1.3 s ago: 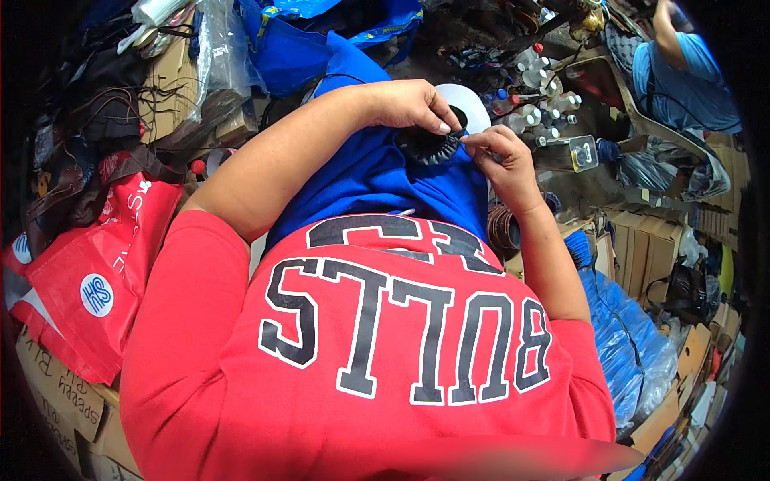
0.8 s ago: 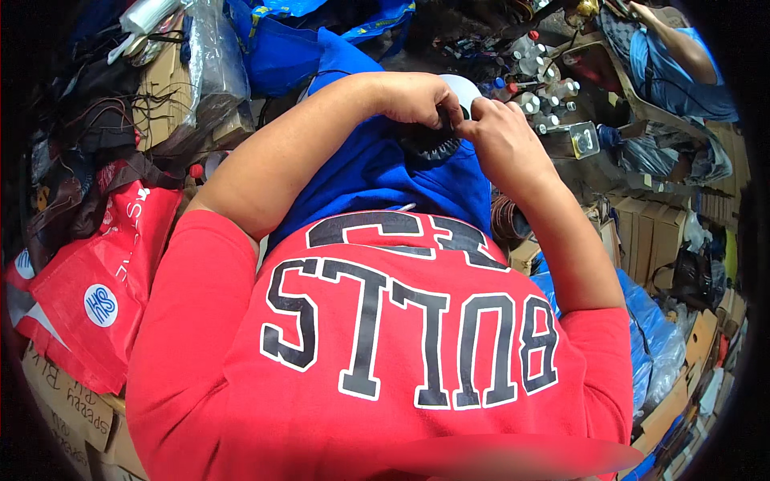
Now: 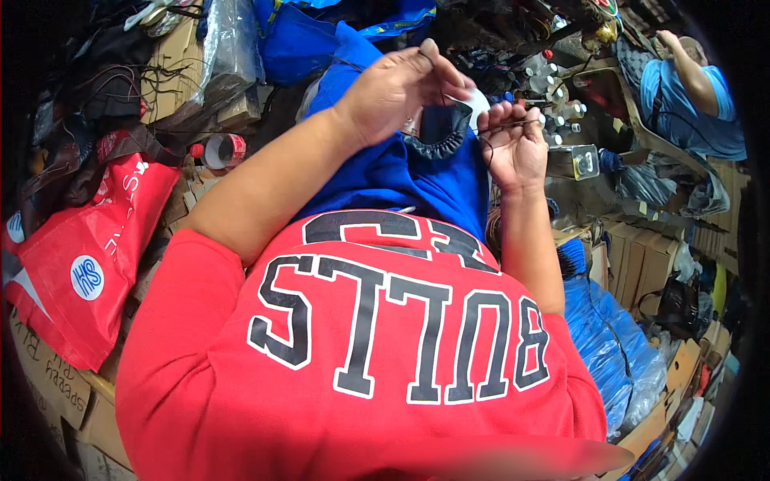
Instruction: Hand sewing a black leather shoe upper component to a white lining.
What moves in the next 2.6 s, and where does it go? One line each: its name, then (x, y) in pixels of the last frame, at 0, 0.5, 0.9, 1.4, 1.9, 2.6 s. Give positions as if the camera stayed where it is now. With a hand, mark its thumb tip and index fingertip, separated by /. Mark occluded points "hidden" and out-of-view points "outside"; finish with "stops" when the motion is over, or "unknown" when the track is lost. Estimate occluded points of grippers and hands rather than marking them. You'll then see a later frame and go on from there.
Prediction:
sewing needle with dark thread: (484, 114) (490, 147) (475, 150) (468, 131) (484, 152) (465, 144)
left hand: (428, 41)/(458, 76) (313, 55)/(327, 19) (425, 160)/(434, 142) (460, 129)/(464, 113) (465, 137)/(459, 125) (450, 129)/(465, 130)
right hand: (540, 110)/(521, 111) (530, 171)/(535, 144) (458, 133)/(475, 139) (461, 141)/(466, 154) (487, 174)/(501, 195) (486, 161)/(478, 147)

